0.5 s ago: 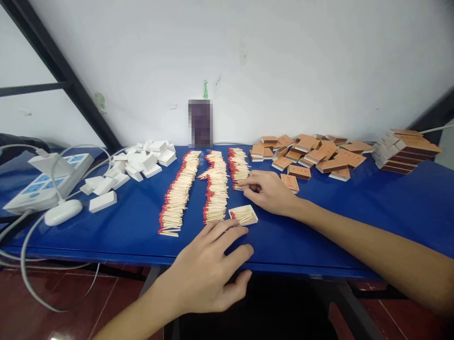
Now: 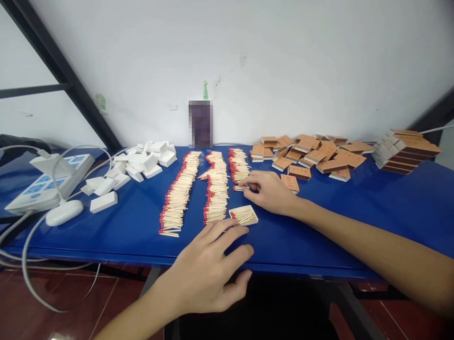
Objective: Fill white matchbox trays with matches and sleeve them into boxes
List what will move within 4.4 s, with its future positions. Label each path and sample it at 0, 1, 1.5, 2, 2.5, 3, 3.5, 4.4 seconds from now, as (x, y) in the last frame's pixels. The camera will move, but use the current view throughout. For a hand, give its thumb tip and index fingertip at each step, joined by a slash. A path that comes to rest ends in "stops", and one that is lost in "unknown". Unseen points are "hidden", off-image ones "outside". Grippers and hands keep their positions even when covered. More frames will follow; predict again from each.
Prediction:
right hand: (246, 189)/(239, 190) (245, 195)/(244, 197) (246, 182)/(242, 186) (246, 184)/(243, 189) (245, 182)/(245, 190) (243, 182)/(245, 189) (243, 179)/(245, 186) (241, 185)/(241, 188)

